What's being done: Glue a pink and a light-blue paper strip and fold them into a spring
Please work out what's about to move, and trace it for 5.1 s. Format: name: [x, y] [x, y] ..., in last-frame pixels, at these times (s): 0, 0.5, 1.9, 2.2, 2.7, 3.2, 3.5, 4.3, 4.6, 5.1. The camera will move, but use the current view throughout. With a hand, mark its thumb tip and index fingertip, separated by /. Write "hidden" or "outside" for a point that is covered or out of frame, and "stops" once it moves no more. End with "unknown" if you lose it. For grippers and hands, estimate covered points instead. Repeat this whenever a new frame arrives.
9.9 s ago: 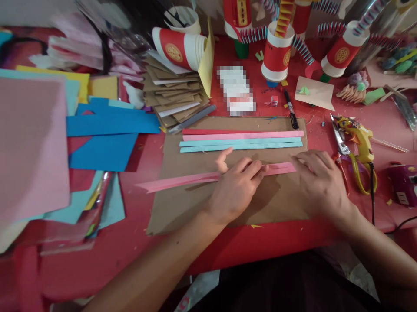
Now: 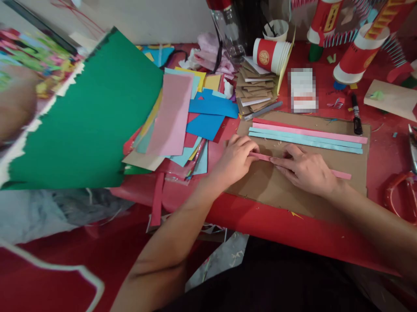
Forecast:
pink paper strip: [285, 162] [292, 166] [291, 164] [291, 162] [295, 158] [293, 160] [290, 159] [291, 161] [290, 161] [303, 155]
left hand: [254, 155]/[257, 154] [253, 158]/[262, 162] [252, 161]/[246, 167] [249, 157]/[249, 158] [276, 148]/[277, 148] [320, 161]/[317, 163] [312, 157]/[311, 162] [322, 157]/[318, 165] [317, 159]/[318, 166] [311, 151]/[312, 158]
right hand: [281, 166]/[270, 160] [272, 160]/[267, 164] [330, 166]/[333, 173] [333, 165]/[332, 168] [331, 165]/[336, 167] [347, 161]/[339, 159] [350, 153]/[343, 159] [343, 159]/[338, 164] [334, 165]/[325, 166] [353, 157]/[348, 161]

